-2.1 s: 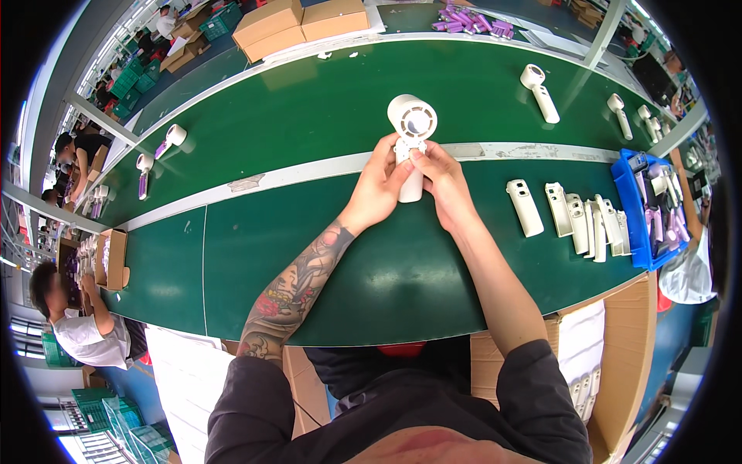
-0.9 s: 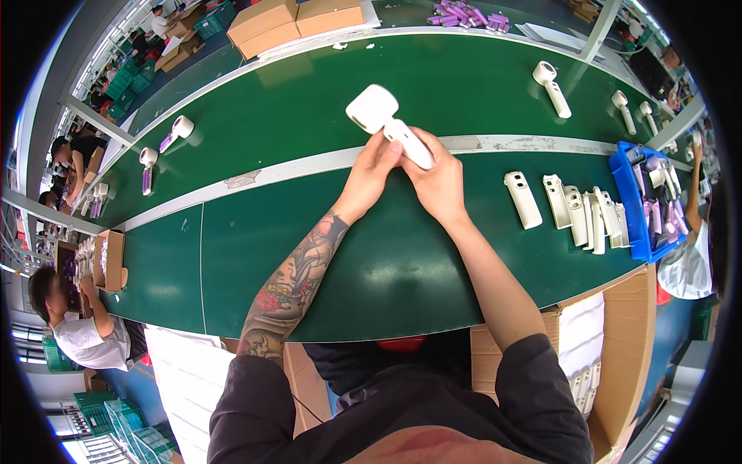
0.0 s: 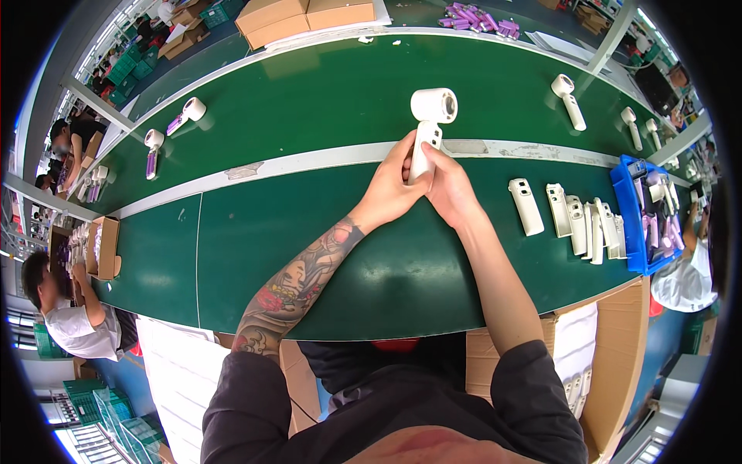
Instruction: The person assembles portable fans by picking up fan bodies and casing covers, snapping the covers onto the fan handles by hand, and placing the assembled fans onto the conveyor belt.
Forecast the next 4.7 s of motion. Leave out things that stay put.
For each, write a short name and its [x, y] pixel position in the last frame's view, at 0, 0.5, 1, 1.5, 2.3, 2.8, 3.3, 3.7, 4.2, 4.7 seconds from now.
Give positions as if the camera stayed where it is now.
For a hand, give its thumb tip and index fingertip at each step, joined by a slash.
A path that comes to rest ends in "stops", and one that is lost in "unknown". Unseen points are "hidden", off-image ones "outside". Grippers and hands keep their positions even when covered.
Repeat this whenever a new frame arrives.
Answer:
white handheld fan: [430, 125] [428, 120] [444, 117] [546, 101] stops
white handheld fan: [188, 114] [188, 114] [188, 114] [188, 114] [188, 114] [193, 110] [275, 131] [338, 161] [372, 147] [387, 135]
white casing cover: [526, 206] [526, 206] [526, 206] [526, 206] [383, 177] [387, 188] [418, 154] [417, 153] [393, 162] [405, 157]
left hand: [429, 180]/[421, 137] [432, 179]/[423, 125] [412, 152]/[412, 137] [404, 155]/[407, 143] [243, 108]/[219, 108] [250, 87]/[228, 96] [311, 94]/[317, 90] [324, 119]/[353, 112] [357, 130]/[380, 113] [404, 169]/[406, 136]
right hand: [427, 143]/[407, 147] [433, 140]/[410, 144] [460, 130]/[443, 133] [520, 192]/[516, 170] [388, 189]/[377, 164] [395, 201]/[380, 174] [416, 177]/[413, 152] [417, 169]/[416, 143] [398, 176]/[394, 147] [403, 180]/[409, 147]

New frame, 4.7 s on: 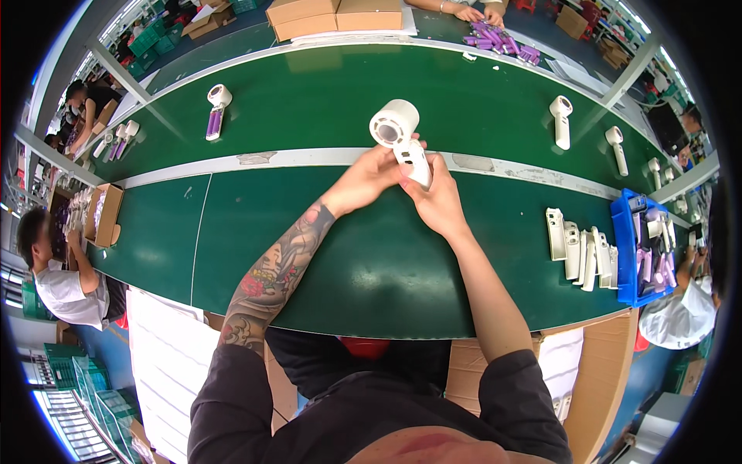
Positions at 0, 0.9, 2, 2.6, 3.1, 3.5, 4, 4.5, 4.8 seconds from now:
white handheld fan: [401, 138] [436, 112] [513, 109] stops
white handheld fan: [217, 110] [217, 110] [217, 110] [328, 74] [377, 121] [387, 128] [389, 128] [397, 127] [397, 131]
white casing cover: [414, 162] [436, 129] [516, 125] stops
white casing cover: [555, 234] [555, 234] [392, 166] [419, 163] [415, 149] [406, 158] [406, 163] stops
left hand: [412, 174]/[417, 142] [396, 144]/[411, 142] [284, 123]/[260, 110] [297, 94]/[307, 91] [362, 128]/[382, 123] [385, 142]/[403, 134] [402, 150]/[410, 133] [402, 155]/[407, 134] [400, 158]/[403, 136]
right hand: [409, 185]/[418, 154] [443, 156]/[436, 147] [394, 181]/[402, 142] [413, 178]/[420, 151] [407, 166]/[416, 142] [402, 170]/[411, 143] [403, 177]/[406, 143] [403, 179]/[406, 143] [397, 182]/[406, 142]

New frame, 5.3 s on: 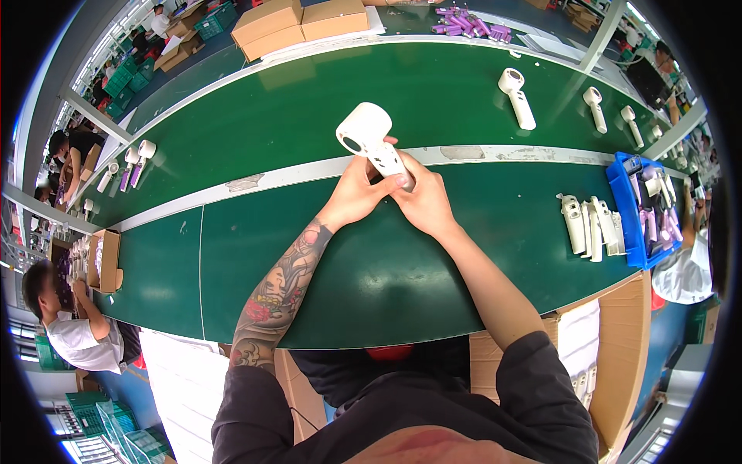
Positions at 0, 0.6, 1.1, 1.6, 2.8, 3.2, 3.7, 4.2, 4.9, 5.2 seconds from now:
white handheld fan: [374, 143] [388, 141] [400, 146] [408, 131] [554, 116] stops
white casing cover: [391, 164] [389, 170] [393, 174] [412, 157] [557, 130] stops
white casing cover: hidden hidden hidden hidden hidden [586, 224] [596, 220] [418, 157] [409, 167] [424, 163]
left hand: [400, 178]/[393, 144] [404, 182]/[391, 142] [416, 197]/[407, 147] [389, 178]/[394, 152] [384, 168]/[389, 159] [380, 166]/[385, 158] [368, 177]/[383, 162] [365, 171]/[372, 159] [392, 164]/[396, 158] [398, 165]/[403, 158]
right hand: [396, 189]/[393, 154] [398, 171]/[382, 164] [407, 170]/[395, 168] [415, 159]/[410, 153] [540, 181]/[535, 172] [582, 201]/[585, 191] [587, 196]/[591, 182] [421, 168]/[420, 147] [402, 170]/[403, 152] [414, 167]/[417, 149]

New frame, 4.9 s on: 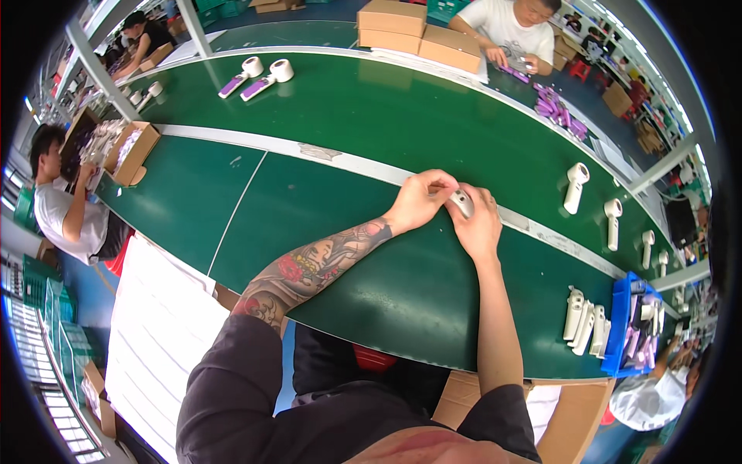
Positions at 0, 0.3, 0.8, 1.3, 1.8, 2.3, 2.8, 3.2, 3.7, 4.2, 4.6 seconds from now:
white handheld fan: [270, 78] [270, 78] [270, 78] [270, 78] [270, 78] [270, 78] [270, 78] [270, 78] [270, 78] [330, 80] [360, 89]
white casing cover: [461, 203] [475, 205] [489, 204] [481, 201] [482, 203] [472, 195] [472, 194] [471, 192] [469, 188] [466, 184] [466, 179]
left hand: [449, 194]/[454, 191] [454, 197]/[460, 193] [451, 204]/[467, 203] [452, 196]/[465, 191] [456, 197]/[462, 186] [448, 190]/[454, 177] [449, 189]/[454, 178] [438, 174]/[443, 163] [435, 172]/[437, 160] [311, 89]/[296, 80] [367, 105]/[363, 111]
right hand: [453, 203]/[462, 188] [465, 205]/[475, 191] [483, 202]/[489, 190] [477, 201]/[482, 189] [477, 205]/[482, 193] [467, 197]/[472, 186] [467, 197]/[472, 186] unknown

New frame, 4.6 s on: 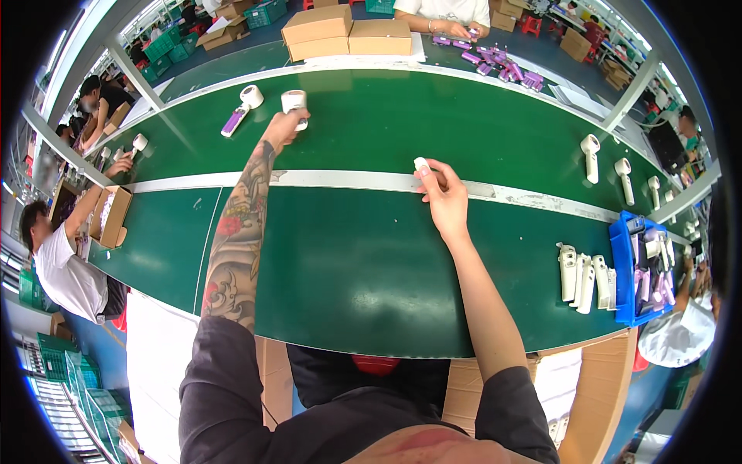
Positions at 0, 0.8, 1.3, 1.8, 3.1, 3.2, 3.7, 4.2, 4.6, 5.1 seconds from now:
white handheld fan: [294, 109] [393, 150] [390, 151] [364, 159] [373, 164] [374, 164] [418, 158] [541, 133] stops
white casing cover: [422, 167] [419, 169] [405, 174] [384, 180] [388, 180] [388, 180] [425, 175] [547, 146] stops
left hand: [312, 120]/[311, 127] [395, 156]/[404, 155] [403, 162]/[410, 147] [415, 169]/[414, 148] [425, 190]/[421, 162] [423, 185]/[419, 164] [408, 165]/[421, 168] [402, 168]/[414, 171] stops
right hand: [423, 172]/[423, 167] [415, 180]/[422, 165] [414, 180]/[426, 160] [418, 188]/[421, 161] [417, 200]/[419, 165] [416, 198]/[419, 168] [463, 173]/[441, 165] [499, 177]/[496, 167] [560, 248]/[567, 234] [559, 248]/[566, 235]

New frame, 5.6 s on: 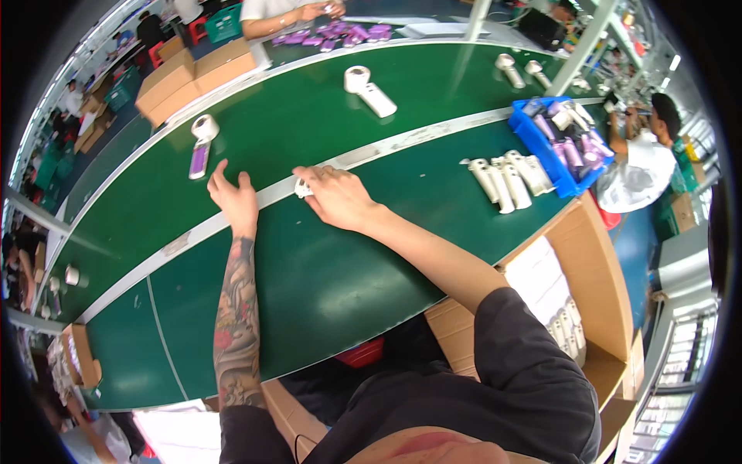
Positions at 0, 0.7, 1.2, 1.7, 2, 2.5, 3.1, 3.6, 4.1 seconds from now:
white handheld fan: [203, 144] [224, 133] [260, 143] [290, 153] [292, 149] [295, 157] [289, 159] [321, 134] [335, 102]
white casing cover: [304, 187] [294, 176] [326, 153] [312, 175] [311, 175] [312, 175] [307, 173] [332, 147] [347, 113]
left hand: [242, 177]/[225, 163] [218, 152]/[208, 153] [254, 162]/[270, 149] [280, 167]/[294, 154] [293, 167]/[301, 153] [312, 181]/[304, 157] [321, 184]/[313, 165] [281, 168]/[294, 165] [283, 169]/[296, 167]
right hand: [311, 195]/[307, 177] [307, 190]/[300, 172] [328, 169]/[328, 147] [318, 187]/[311, 158] [314, 190]/[310, 157] [315, 191]/[316, 160] [317, 195]/[310, 168] [337, 153]/[323, 146] [426, 116]/[414, 105]

